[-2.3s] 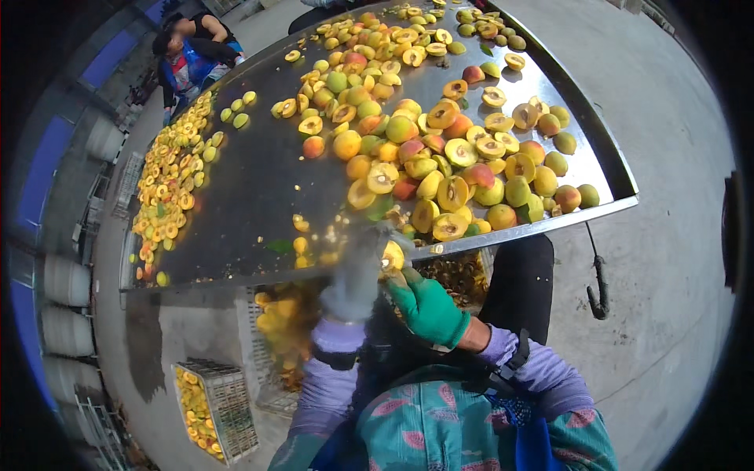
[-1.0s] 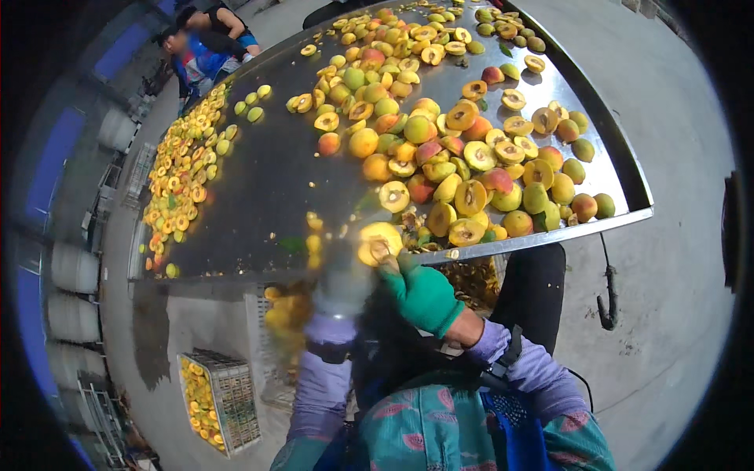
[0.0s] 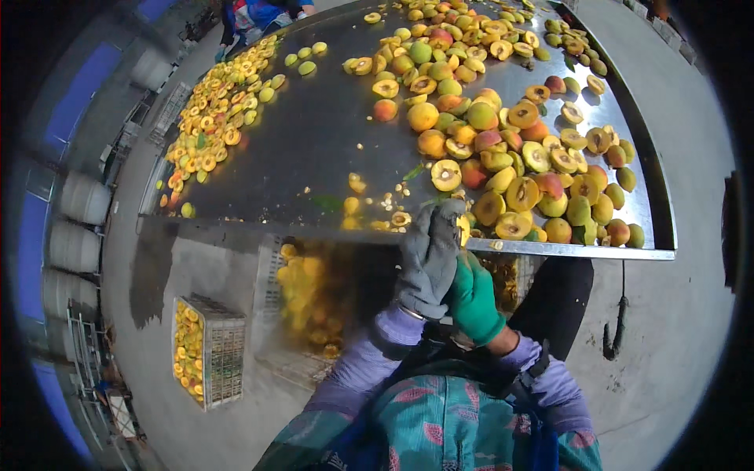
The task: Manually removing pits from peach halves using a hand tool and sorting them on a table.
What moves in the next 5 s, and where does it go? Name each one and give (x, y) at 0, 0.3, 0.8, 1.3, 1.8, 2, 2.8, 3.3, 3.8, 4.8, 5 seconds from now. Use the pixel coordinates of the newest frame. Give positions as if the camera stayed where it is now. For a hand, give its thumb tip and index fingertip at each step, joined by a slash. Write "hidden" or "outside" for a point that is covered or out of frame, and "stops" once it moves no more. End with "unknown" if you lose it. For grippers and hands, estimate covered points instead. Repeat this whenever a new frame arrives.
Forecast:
wooden-handled pitting tool: (463, 257) (444, 250) (444, 253) (446, 254) (449, 239) (450, 238) (453, 244) (455, 277) (471, 299) (456, 247) (456, 251)
yellow peach half: (462, 228) (448, 224) (452, 225) (459, 226) (459, 216) (463, 212) (478, 216) (480, 223) (361, 262) hidden hidden
yellow peach half: (445, 175) (445, 175) (445, 175) (445, 175) (445, 175) (445, 175) (445, 175) (445, 175) (445, 175) (447, 223) (456, 225)
left hand: (447, 217)/(454, 206) (435, 213)/(442, 206) (431, 208)/(443, 209) (443, 210)/(449, 208) (455, 205)/(461, 202) (444, 193)/(460, 197) (462, 206)/(468, 201) (466, 205)/(481, 201) (365, 239)/(367, 238) (447, 205)/(459, 205) (443, 203)/(460, 209)
right hand: (450, 266)/(443, 257) (436, 264)/(434, 256) (444, 260)/(442, 255) (442, 258)/(434, 256) (442, 249)/(434, 252) (443, 248)/(440, 245) (443, 254)/(443, 239) (458, 250)/(443, 264) (473, 278)/(465, 298) (452, 257)/(456, 245) (454, 257)/(457, 252)

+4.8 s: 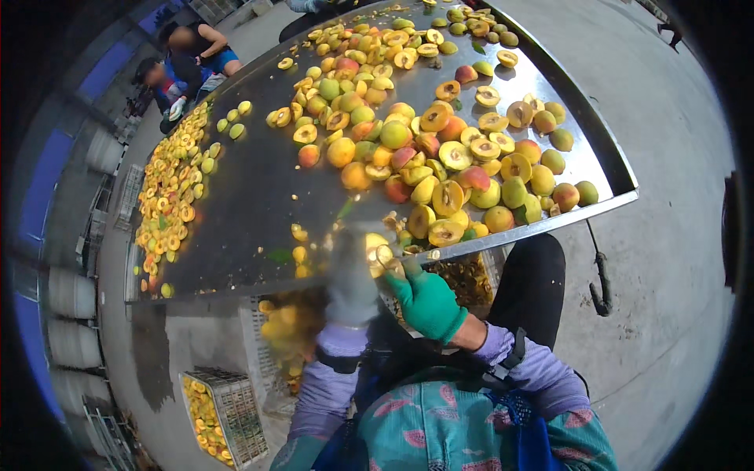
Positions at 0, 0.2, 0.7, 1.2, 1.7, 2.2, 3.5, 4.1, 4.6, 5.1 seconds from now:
wooden-handled pitting tool: (395, 268) (396, 272) (394, 272) (400, 272) (409, 298) (386, 312) (403, 279) (411, 307) (448, 310) (421, 261)
yellow peach half: (376, 251) (386, 250) (389, 248) (394, 247) (404, 247) (336, 279) hidden hidden hidden hidden
yellow peach half: (445, 233) (445, 233) (445, 233) (445, 233) (445, 233) (445, 233) (395, 254) (410, 248) (306, 322) hidden
yellow peach half: (421, 220) (421, 220) (421, 220) (421, 220) (421, 220) (421, 220) (421, 220) (421, 220) (421, 220) (393, 227)
left hand: (369, 236)/(384, 231) (366, 234)/(386, 234) (370, 230)/(392, 232) (372, 228)/(394, 232) (398, 220)/(411, 220) (328, 262)/(337, 255) (382, 238)/(391, 233) (411, 228)/(412, 232) (288, 280)/(281, 275) (405, 231)/(401, 215)
right hand: (391, 280)/(396, 266) (393, 279)/(399, 272) (386, 285)/(384, 274) (392, 278)/(388, 277) (409, 261)/(398, 295) (383, 278)/(384, 312) (399, 303)/(391, 281) (405, 268)/(394, 294) (435, 286)/(424, 305) (419, 275)/(421, 267)

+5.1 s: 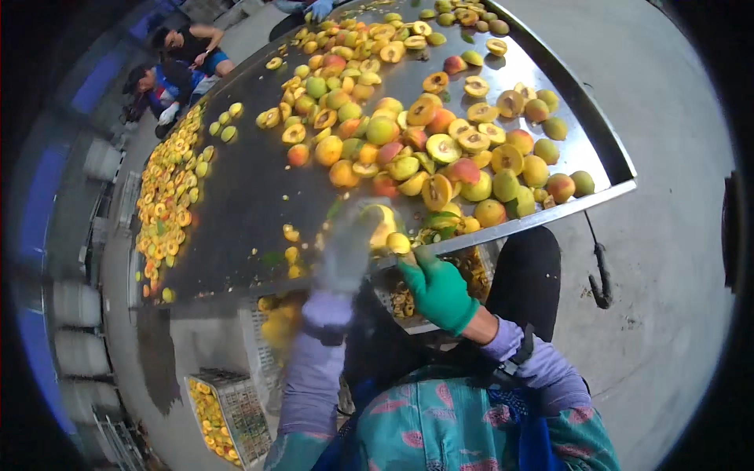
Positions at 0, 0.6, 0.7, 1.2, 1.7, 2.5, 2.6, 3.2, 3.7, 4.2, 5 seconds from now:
wooden-handled pitting tool: (408, 259) (386, 300) (380, 288) (372, 316) (440, 290) (385, 279) (387, 280) (388, 306) (369, 335) (424, 318) (385, 272)
yellow peach half: (378, 225) (375, 252) (378, 258) (336, 274) hidden hidden hidden hidden hidden hidden hidden
red-skinned peach half: (385, 185) (385, 185) (385, 185) (385, 185) (385, 183) (374, 259) (378, 260) (378, 258) (337, 298) hidden hidden
yellow peach half: hidden hidden hidden hidden hidden (383, 196) (383, 196) (383, 196) (383, 196) (383, 196) (379, 251)
left hand: (391, 228)/(387, 213) (364, 244)/(380, 227) (365, 246)/(380, 224) (344, 268)/(343, 251) (390, 196)/(380, 171) (354, 241)/(374, 237) (357, 241)/(377, 238) (366, 236)/(376, 232) (328, 275)/(350, 285) (318, 238)/(311, 228) (361, 238)/(372, 230)
right hand: (405, 273)/(409, 264) (380, 274)/(377, 299) (380, 279)/(379, 301) (366, 285)/(375, 319) (430, 261)/(425, 258) (380, 285)/(380, 283) (381, 287)/(381, 285) (385, 270)/(379, 305) (361, 308)/(367, 342) (421, 282)/(413, 305) (379, 284)/(377, 274)

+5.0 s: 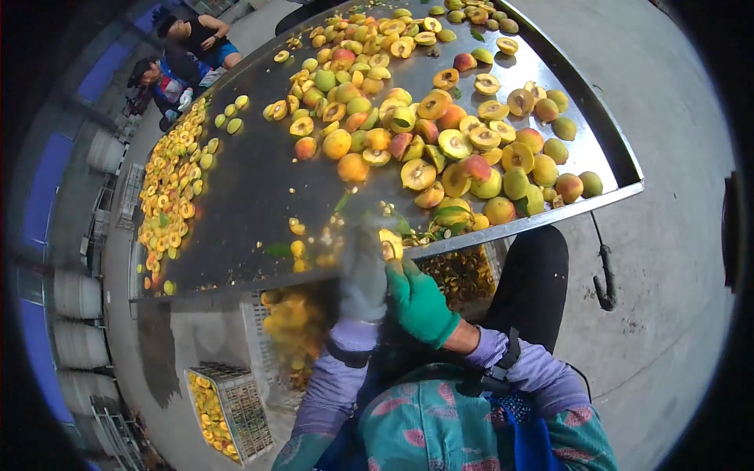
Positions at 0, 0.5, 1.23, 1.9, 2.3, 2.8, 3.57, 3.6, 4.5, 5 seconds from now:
wooden-handled pitting tool: (395, 266) (395, 304) (401, 232) (397, 260) (392, 291) (394, 308) (409, 243) (408, 244) (398, 295) (374, 305)
yellow peach half: (390, 245) (364, 261) hidden hidden hidden hidden hidden hidden hidden hidden
orange peach half: (352, 168) (352, 168) (366, 213) (391, 236) (390, 236) (345, 265) hidden hidden hidden hidden
yellow peach half: (418, 174) (418, 174) (418, 174) (418, 174) (418, 174) (418, 174) (404, 223) (401, 224) (397, 242) (332, 263)
left hand: (372, 231)/(383, 223) (343, 243)/(360, 241) (371, 215)/(365, 189) (376, 228)/(384, 213) (374, 234)/(377, 216) (336, 258)/(349, 246) (391, 216)/(394, 201) (390, 220)/(393, 205) (373, 231)/(377, 219) (338, 258)/(342, 252)
right hand: (388, 279)/(387, 269) (397, 274)/(396, 311) (398, 246)/(401, 236) (383, 275)/(390, 271) (390, 253)/(379, 283) (395, 275)/(385, 300) (407, 248)/(413, 248) (403, 252)/(408, 252) (394, 260)/(386, 289) (368, 270)/(375, 305)

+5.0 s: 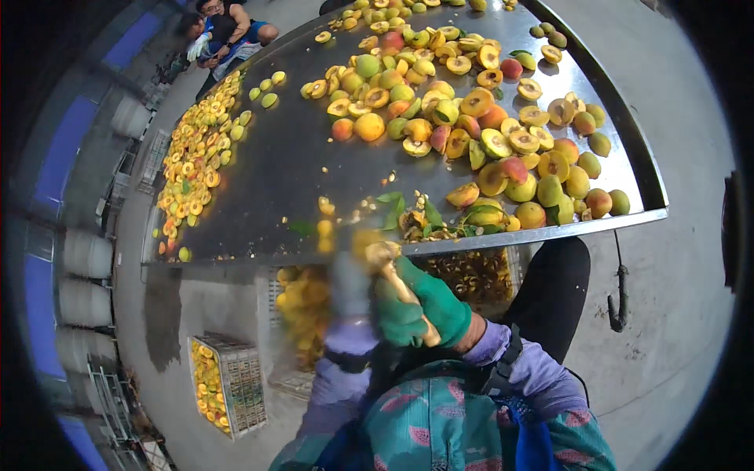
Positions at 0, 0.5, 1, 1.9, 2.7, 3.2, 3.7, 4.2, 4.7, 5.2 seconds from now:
wooden-handled pitting tool: (404, 293) (462, 280) (423, 228) (421, 280) (447, 296) (446, 243) (438, 254) (434, 288) (429, 289) (487, 276)
yellow peach half: (416, 146) (415, 171) (412, 208) (422, 225) (332, 270) hidden hidden hidden hidden hidden
yellow-green peach half: hidden hidden (438, 203) (438, 203) (438, 203) (422, 209) (441, 232) (445, 231) (399, 247) hidden
left hand: (371, 242)/(374, 237) (424, 148)/(422, 123) (403, 188)/(413, 182) (407, 204)/(426, 204) (340, 245)/(330, 234) (421, 216)/(418, 195) (423, 218)/(427, 210) (428, 212)/(438, 207) (385, 230)/(391, 219) (469, 199)/(474, 179)
right hand: (402, 257)/(405, 294) (460, 246)/(452, 269) (417, 231)/(424, 235) (423, 243)/(407, 274) (448, 268)/(436, 295) (439, 255)/(444, 251) (431, 264)/(429, 261) (437, 251)/(423, 279) (430, 257)/(426, 291) (493, 249)/(479, 264)

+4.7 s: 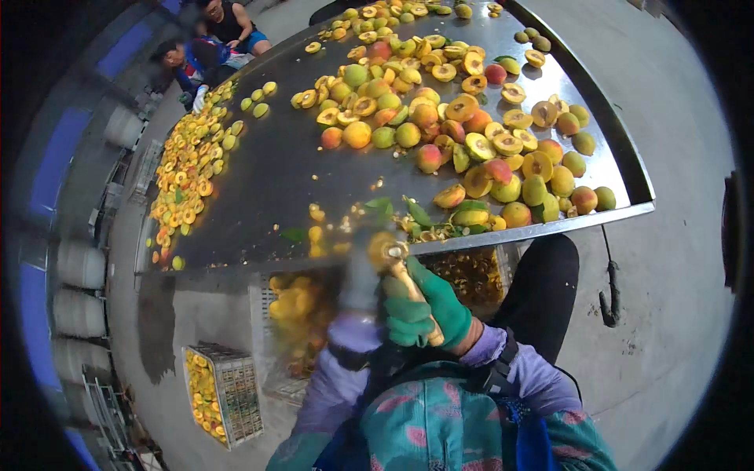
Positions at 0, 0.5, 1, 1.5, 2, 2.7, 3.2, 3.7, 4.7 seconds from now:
wooden-handled pitting tool: (412, 290) (471, 275) (422, 250) (425, 260) (427, 262) (414, 285) (445, 318) (443, 225) (418, 264)
orange peach half: (449, 197) (447, 199) (409, 234) (418, 238) (423, 236) (423, 233) (318, 303) hidden hidden
red-skinned peach half: (429, 158) (429, 158) (429, 158) (429, 158) (429, 158) (429, 158) (429, 158) (427, 195) (423, 226)
left hand: (369, 235)/(375, 225) (451, 202)/(455, 182) (404, 232)/(404, 205) (397, 220)/(406, 214) (411, 228)/(414, 215) (373, 220)/(403, 201) (324, 239)/(323, 236) (431, 210)/(439, 184) (417, 219)/(407, 199)
right hand: (413, 258)/(409, 291) (476, 249)/(463, 264) (415, 261)/(421, 257) (421, 268)/(425, 264) (417, 266)/(411, 263) (414, 245)/(401, 275) (433, 291)/(426, 311) (440, 239)/(444, 240) (418, 248)/(408, 271)

